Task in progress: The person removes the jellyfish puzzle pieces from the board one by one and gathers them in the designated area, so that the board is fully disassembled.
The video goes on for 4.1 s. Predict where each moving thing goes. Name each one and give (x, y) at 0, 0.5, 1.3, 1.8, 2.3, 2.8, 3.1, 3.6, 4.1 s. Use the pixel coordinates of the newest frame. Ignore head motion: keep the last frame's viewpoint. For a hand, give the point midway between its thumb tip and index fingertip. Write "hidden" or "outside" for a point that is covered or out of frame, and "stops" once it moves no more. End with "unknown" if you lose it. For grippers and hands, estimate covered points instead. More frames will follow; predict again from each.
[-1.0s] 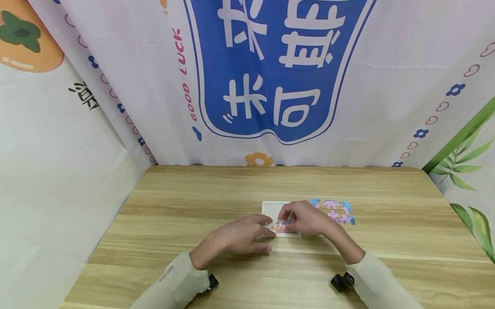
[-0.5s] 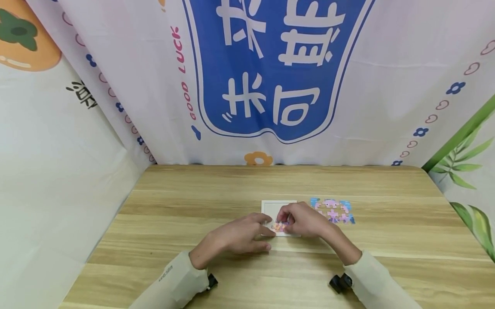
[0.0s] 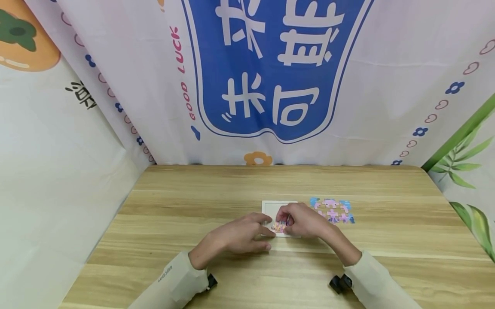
pink and orange jigsaw edge piece: (279, 227) (281, 227) (297, 227) (310, 226) (324, 227) (332, 230) stops
right hand: (275, 227) (274, 222) (291, 221) (303, 221) (315, 222) (323, 224) (328, 226) (328, 227) (327, 230)

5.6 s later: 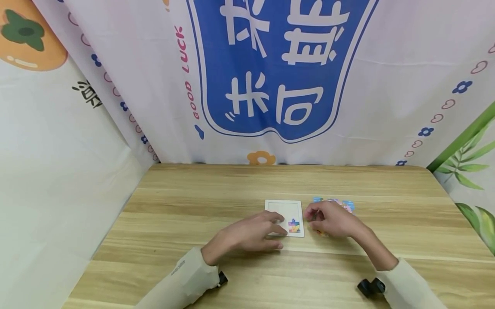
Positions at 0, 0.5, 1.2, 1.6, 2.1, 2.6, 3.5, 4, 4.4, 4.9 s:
blue, pink and yellow jigsaw corner piece: (294, 226) (294, 226) (294, 226) (294, 226) (295, 225) (309, 225) (334, 229) (346, 229) (354, 231) (356, 233)
right hand: (301, 222) (293, 222) (288, 227) (287, 223) (290, 219) (303, 218) (326, 222) (337, 223) (345, 223) (347, 227)

